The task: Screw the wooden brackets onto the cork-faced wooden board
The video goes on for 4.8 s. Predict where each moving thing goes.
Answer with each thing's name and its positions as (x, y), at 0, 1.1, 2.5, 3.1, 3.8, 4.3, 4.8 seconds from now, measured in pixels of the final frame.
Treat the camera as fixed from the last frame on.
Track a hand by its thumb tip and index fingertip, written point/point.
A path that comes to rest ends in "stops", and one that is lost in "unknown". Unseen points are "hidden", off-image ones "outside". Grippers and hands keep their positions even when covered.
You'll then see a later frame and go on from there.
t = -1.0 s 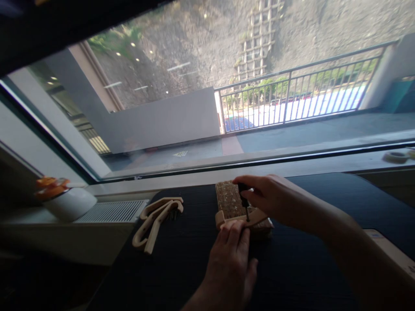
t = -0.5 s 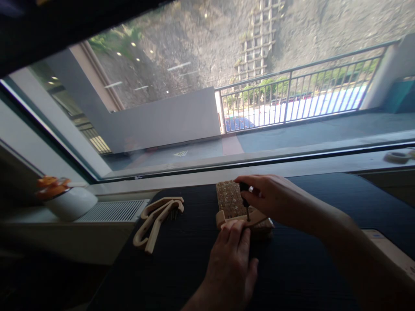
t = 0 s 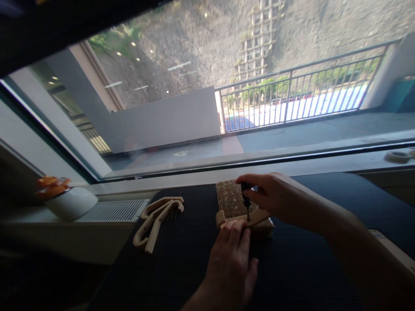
wooden bracket: (244, 220) (244, 220) (244, 221) (245, 221) (246, 220) (253, 218) (253, 218)
left hand: (252, 258)/(253, 229) (252, 257)/(253, 229) (252, 258)/(253, 228) (251, 258)/(253, 229) (250, 251)/(253, 228) (252, 219)/(253, 213) (252, 211)/(248, 214)
right hand: (247, 191)/(235, 186) (245, 191)/(234, 184) (238, 193)/(234, 194) (244, 189)/(243, 188) (246, 187)/(238, 189) (245, 191)/(232, 190) (242, 189)/(235, 189)

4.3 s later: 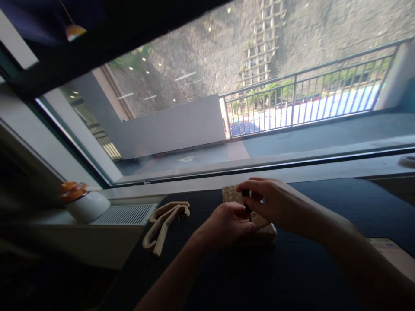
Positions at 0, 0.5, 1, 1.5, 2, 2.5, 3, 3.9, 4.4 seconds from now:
left hand: (254, 223)/(255, 218) (255, 215)/(251, 219) (253, 209)/(246, 213) (252, 209)/(248, 211) (257, 208)/(250, 211) (249, 206)/(243, 181) (246, 199)/(245, 185) stops
right hand: (246, 196)/(235, 195) (244, 194)/(237, 194) (246, 193)/(236, 195) (244, 193)/(237, 195) (261, 201)/(259, 200) (265, 218)/(263, 204) (263, 223)/(265, 211) (264, 234)/(258, 210) (261, 234)/(258, 212)

